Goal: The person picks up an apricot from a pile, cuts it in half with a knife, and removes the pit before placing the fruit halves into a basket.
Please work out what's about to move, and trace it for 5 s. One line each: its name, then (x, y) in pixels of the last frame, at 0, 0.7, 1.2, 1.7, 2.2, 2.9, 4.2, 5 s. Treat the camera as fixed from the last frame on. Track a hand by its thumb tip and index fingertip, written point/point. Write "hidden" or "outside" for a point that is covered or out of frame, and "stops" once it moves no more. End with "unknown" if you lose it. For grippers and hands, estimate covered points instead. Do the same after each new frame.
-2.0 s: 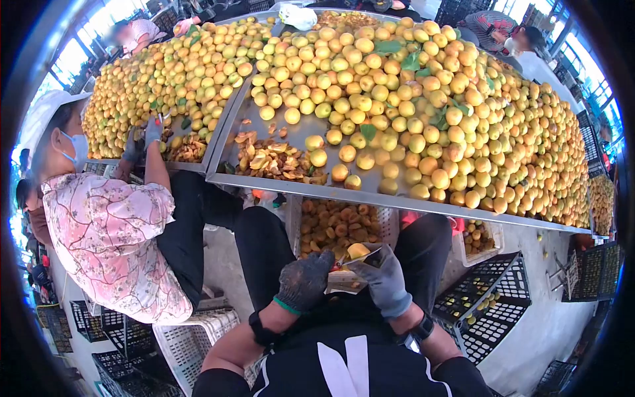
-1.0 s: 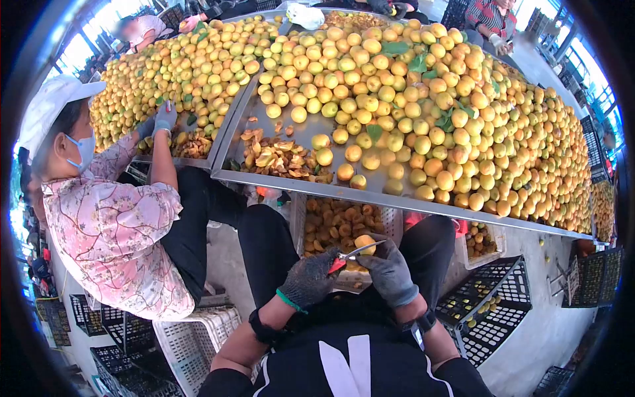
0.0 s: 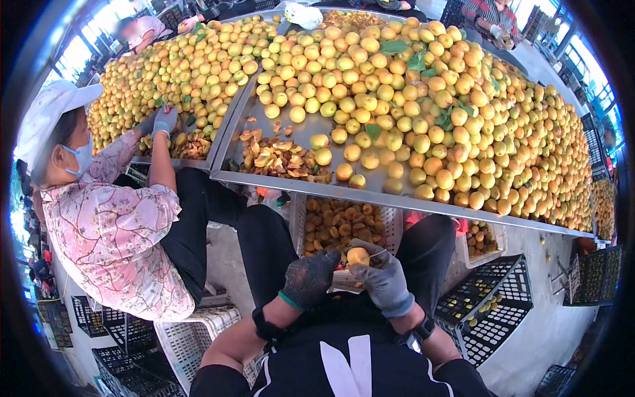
red-handled curved knife: (344, 265) (343, 256) (343, 253) (339, 240) (287, 238) (262, 217) (306, 220) (307, 221)
orange-yellow apricot: (358, 257) (352, 250) (354, 248) (362, 257) (353, 235) hidden hidden hidden
left hand: (332, 267)/(337, 255) (329, 258)/(332, 250) (332, 253)/(335, 248) (331, 250)/(329, 244) (307, 260)/(305, 257) (278, 238)/(280, 230) (328, 245)/(327, 241) (323, 243)/(321, 238)
right hand: (352, 268)/(354, 245) (349, 258)/(350, 240) (353, 256)/(360, 234) (365, 265)/(364, 243) (355, 238)/(347, 225) (355, 150)/(351, 143) (408, 197)/(397, 191) (394, 174)/(394, 154)

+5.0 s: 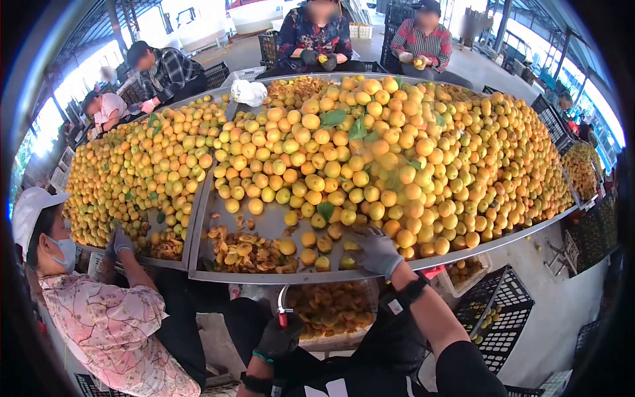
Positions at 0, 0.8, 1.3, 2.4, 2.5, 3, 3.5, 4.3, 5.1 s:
red-handled curved knife: (282, 309) (286, 310) (305, 311) (307, 332) (308, 332) (318, 344) (315, 351) (318, 348) (319, 338)
greenish-yellow apricot: hidden hidden (356, 295) (341, 322) (342, 326) (344, 329) (338, 335) (336, 338) (333, 334)
left hand: (300, 325)/(299, 321) (302, 326)/(301, 323) (315, 324)/(309, 317) (315, 347)/(308, 337) (314, 346)/(307, 337) (312, 352)/(308, 338) (308, 355)/(306, 341) (310, 354)/(308, 340) (308, 343)/(304, 332)
right hand: (353, 250)/(350, 231) (360, 218)/(357, 207) (376, 286)/(353, 282) (351, 324)/(337, 314) (346, 335)/(340, 315) (339, 343)/(341, 319) (336, 345)/(335, 323) (330, 350)/(330, 327) (330, 339)/(326, 323)

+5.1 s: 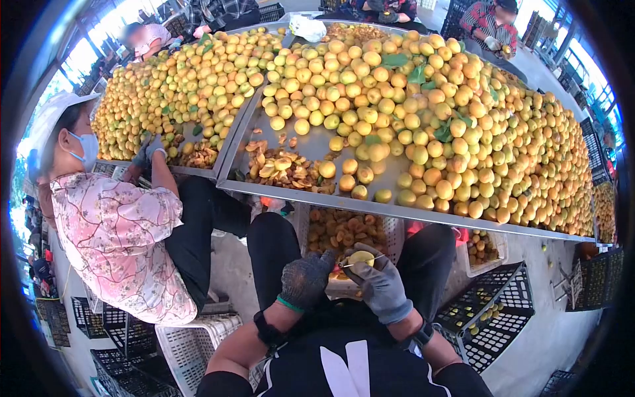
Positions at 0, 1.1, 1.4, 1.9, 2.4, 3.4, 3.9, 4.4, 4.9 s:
red-handled curved knife: (342, 267) (349, 276) (350, 271) (350, 269) (351, 270) (350, 264) (359, 273) (364, 276) (360, 273)
greenish-yellow apricot: (361, 261) (368, 263) (369, 263) (370, 260) (368, 264) (366, 261) (375, 263) (368, 273) (366, 270)
left hand: (329, 270)/(329, 257) (348, 283)/(346, 261) (345, 279)/(341, 268) (340, 281)/(340, 261) (343, 282)/(341, 264) (341, 269)/(341, 254) (358, 289)/(356, 243) (352, 290)/(357, 254) (350, 282)/(357, 254)
right hand: (358, 265)/(356, 249) (366, 269)/(362, 248) (356, 277)/(360, 254) (363, 268)/(364, 249) (366, 266)/(359, 257) (369, 257)/(360, 249) (379, 262)/(371, 252) (363, 273)/(361, 266) (358, 273)/(360, 266)

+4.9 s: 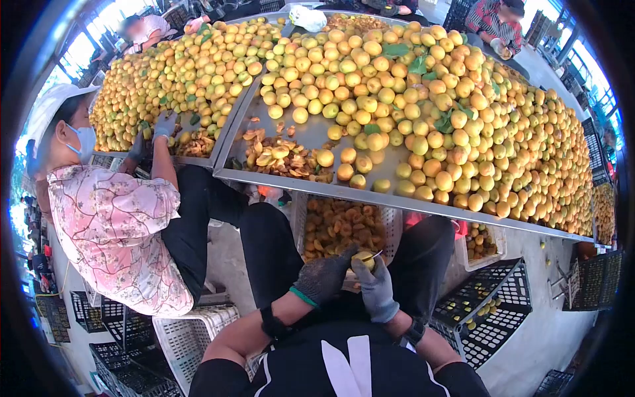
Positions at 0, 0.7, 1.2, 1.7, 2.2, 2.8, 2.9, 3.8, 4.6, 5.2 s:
red-handled curved knife: (357, 264) (351, 248) (337, 244) (341, 254) (346, 272) (352, 275) (354, 275) (353, 263) (353, 259) hidden
greenish-yellow apricot: (363, 261) (365, 257) (366, 274) (383, 257) (377, 261) (377, 261) (376, 261) (368, 255) (368, 252) (364, 257)
left hand: (347, 274)/(354, 245) (352, 262)/(353, 244) (350, 265)/(354, 248) (350, 267)/(349, 250) (353, 281)/(355, 258) (347, 283)/(352, 257) (347, 282)/(352, 255) (348, 269)/(350, 243) (351, 262)/(351, 239) (342, 265)/(345, 247)
right hand: (355, 264)/(357, 257) (369, 268)/(366, 250) (366, 275)/(359, 260) (380, 272)/(375, 244) (366, 281)/(368, 244) (367, 279)/(360, 246) (364, 280)/(357, 248) (362, 259)/(360, 236) (364, 253)/(361, 236) (364, 256)/(360, 244)

